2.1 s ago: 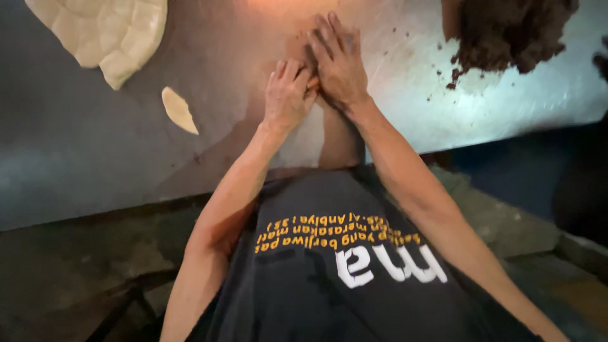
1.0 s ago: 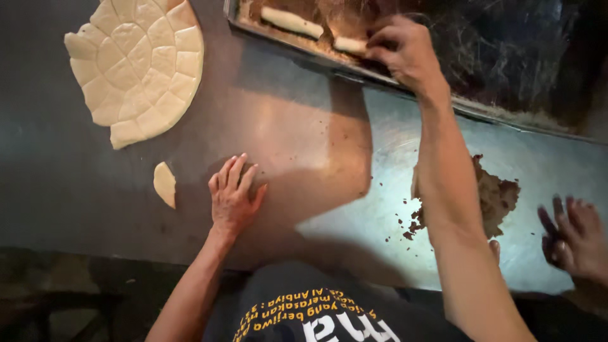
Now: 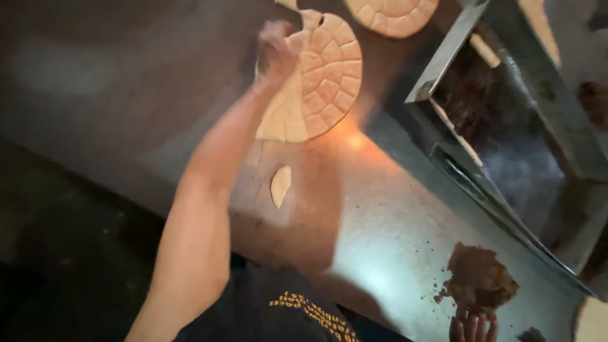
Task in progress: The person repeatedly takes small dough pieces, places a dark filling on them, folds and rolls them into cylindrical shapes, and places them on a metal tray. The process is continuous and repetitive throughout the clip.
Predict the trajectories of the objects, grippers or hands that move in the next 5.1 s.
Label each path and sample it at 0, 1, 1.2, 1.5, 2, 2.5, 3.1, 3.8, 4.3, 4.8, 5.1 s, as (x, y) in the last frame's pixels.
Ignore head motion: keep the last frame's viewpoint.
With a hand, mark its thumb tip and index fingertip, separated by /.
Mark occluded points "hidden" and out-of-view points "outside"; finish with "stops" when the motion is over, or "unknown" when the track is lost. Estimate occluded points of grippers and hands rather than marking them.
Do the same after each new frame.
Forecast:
small dough piece: hidden (252, 108) (371, 188) (413, 234) (389, 259) (386, 227) (335, 238) (349, 244) (350, 246) (345, 253) (344, 255)
left hand: (309, 37)/(297, 27) (260, 101)/(256, 103) (357, 180)/(357, 174) (403, 229)/(405, 218) (384, 237)/(383, 237) (379, 238)/(373, 238) (299, 281)/(326, 254) (329, 237)/(341, 227) (329, 254)/(349, 247) (314, 274)/(332, 259) (308, 277)/(329, 264)
right hand: (460, 283)/(477, 277) (526, 213)/(539, 198) (407, 175)/(403, 166) (433, 226)/(415, 214) (400, 267)/(389, 262) (391, 273)/(392, 266) (434, 299)/(438, 290) (353, 247)/(352, 236) (344, 256)/(349, 248) (339, 267)/(342, 256) (340, 270)/(340, 260)

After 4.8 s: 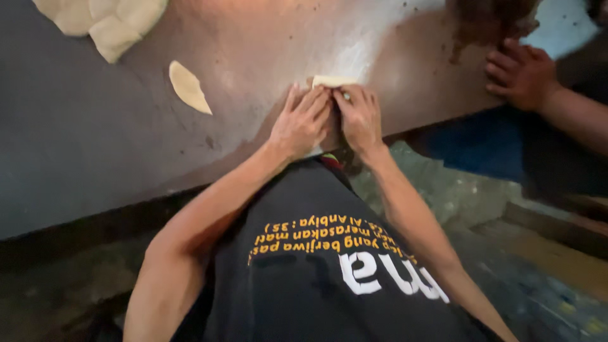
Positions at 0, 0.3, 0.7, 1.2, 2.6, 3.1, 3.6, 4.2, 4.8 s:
small dough piece: (334, 83) (335, 86) (325, 81) (312, 75) outside outside outside outside hidden
small dough piece: hidden hidden hidden hidden hidden hidden hidden outside (372, 46)
left hand: (326, 129)/(331, 100) (322, 136)/(331, 108) (318, 100)/(314, 91) (308, 102)/(305, 92) (319, 98)/(315, 85) unknown
right hand: (342, 103)/(337, 89) (344, 104)/(338, 95) (329, 64)/(324, 38) (311, 72)/(311, 38) outside outside outside outside (380, 33)/(368, 49)

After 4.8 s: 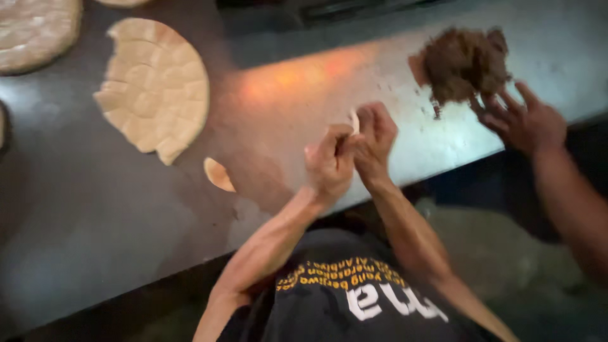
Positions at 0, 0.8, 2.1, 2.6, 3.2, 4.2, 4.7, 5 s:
small dough piece: (354, 122) (320, 148) (332, 145) (330, 149) (340, 157) (327, 161) (315, 145) (320, 151)
left hand: (339, 120)/(333, 120) (336, 187)/(338, 165) (322, 148)/(321, 123) (332, 181)/(331, 159) (340, 199)/(337, 173) (274, 193)/(270, 185) (270, 182)/(266, 174) (292, 167)/(286, 151)
right hand: (358, 112)/(354, 124) (428, 119)/(432, 95) (336, 140)/(329, 129) (343, 164)/(336, 154) (351, 172)/(342, 163) (312, 141)/(310, 117) (298, 128)/(297, 104) (325, 136)/(317, 114)

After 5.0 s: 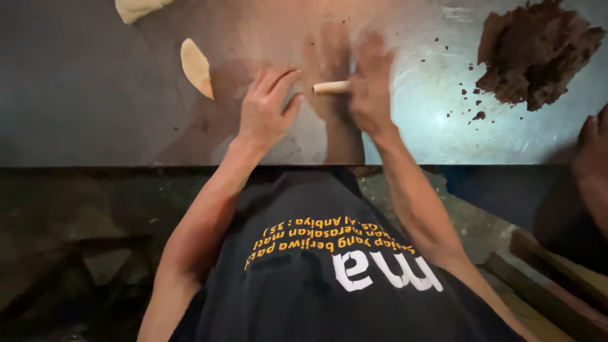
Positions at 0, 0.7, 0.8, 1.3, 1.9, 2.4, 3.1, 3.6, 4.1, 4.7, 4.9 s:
small dough piece: (334, 87) (338, 59) outside outside outside outside hidden hidden hidden hidden hidden
small dough piece: hidden hidden hidden hidden hidden hidden (56, 1) (326, 68) (373, 78) (365, 99) (347, 6)
left hand: (298, 97)/(298, 75) (302, 100)/(291, 71) (284, 101)/(269, 71) (279, 104)/(266, 77) outside unknown
right hand: (350, 73)/(355, 39) (361, 59)/(355, 46) outside outside outside (366, 105)/(367, 94) (268, 57)/(267, 35) (350, 37)/(335, 47) (385, 83)/(377, 81) (382, 107)/(379, 103) (439, 93)/(469, 73)

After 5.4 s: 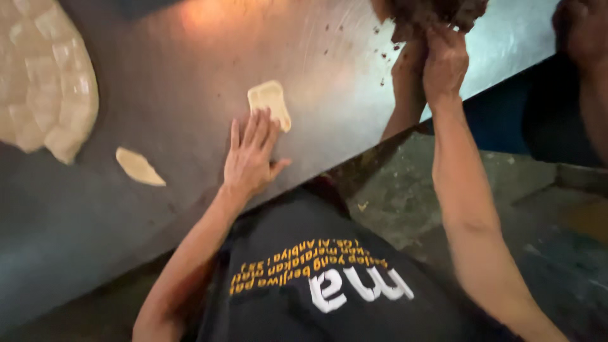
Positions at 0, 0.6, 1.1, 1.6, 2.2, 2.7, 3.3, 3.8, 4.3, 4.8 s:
small dough piece: (269, 105) (268, 104) (273, 113) (271, 102) (277, 117) (257, 114) (253, 106) (253, 102) (258, 77) (264, 45)
left hand: (288, 162)/(273, 118) (266, 139)/(257, 111) (269, 99)/(272, 73) (282, 147)/(279, 122) (287, 163)/(283, 135) (226, 173)/(219, 168) (205, 149)/(196, 143) (251, 109)/(244, 104) (242, 113)/(234, 104) (246, 128)/(228, 113)
right hand: (436, 35)/(428, 19) (292, 94)/(281, 88) (282, 94)/(281, 88) (291, 121)/(281, 104) (290, 125)/(286, 117) (255, 70)/(246, 44) (239, 76)/(236, 42) (243, 76)/(227, 48) (231, 94)/(214, 62) (286, 40)/(275, 25)

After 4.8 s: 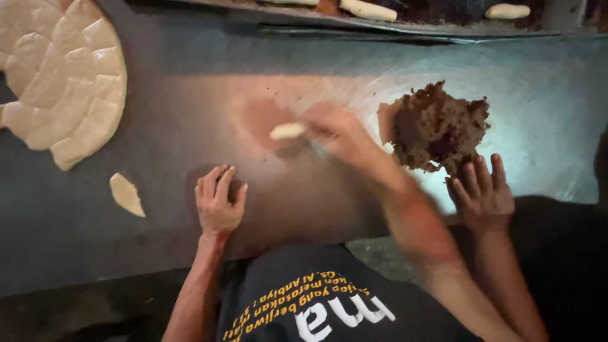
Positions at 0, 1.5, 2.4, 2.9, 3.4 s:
small dough piece: (288, 131) (433, 19) (433, 19) (433, 19) hidden
left hand: (245, 186)/(234, 169) (181, 131)/(176, 128) outside (106, 69)/(96, 63) (265, 218)/(278, 210)
right hand: (309, 132)/(304, 117) (325, 141)/(324, 131) (295, 186)/(299, 170) (292, 181)/(297, 165) (368, 219)/(364, 218)

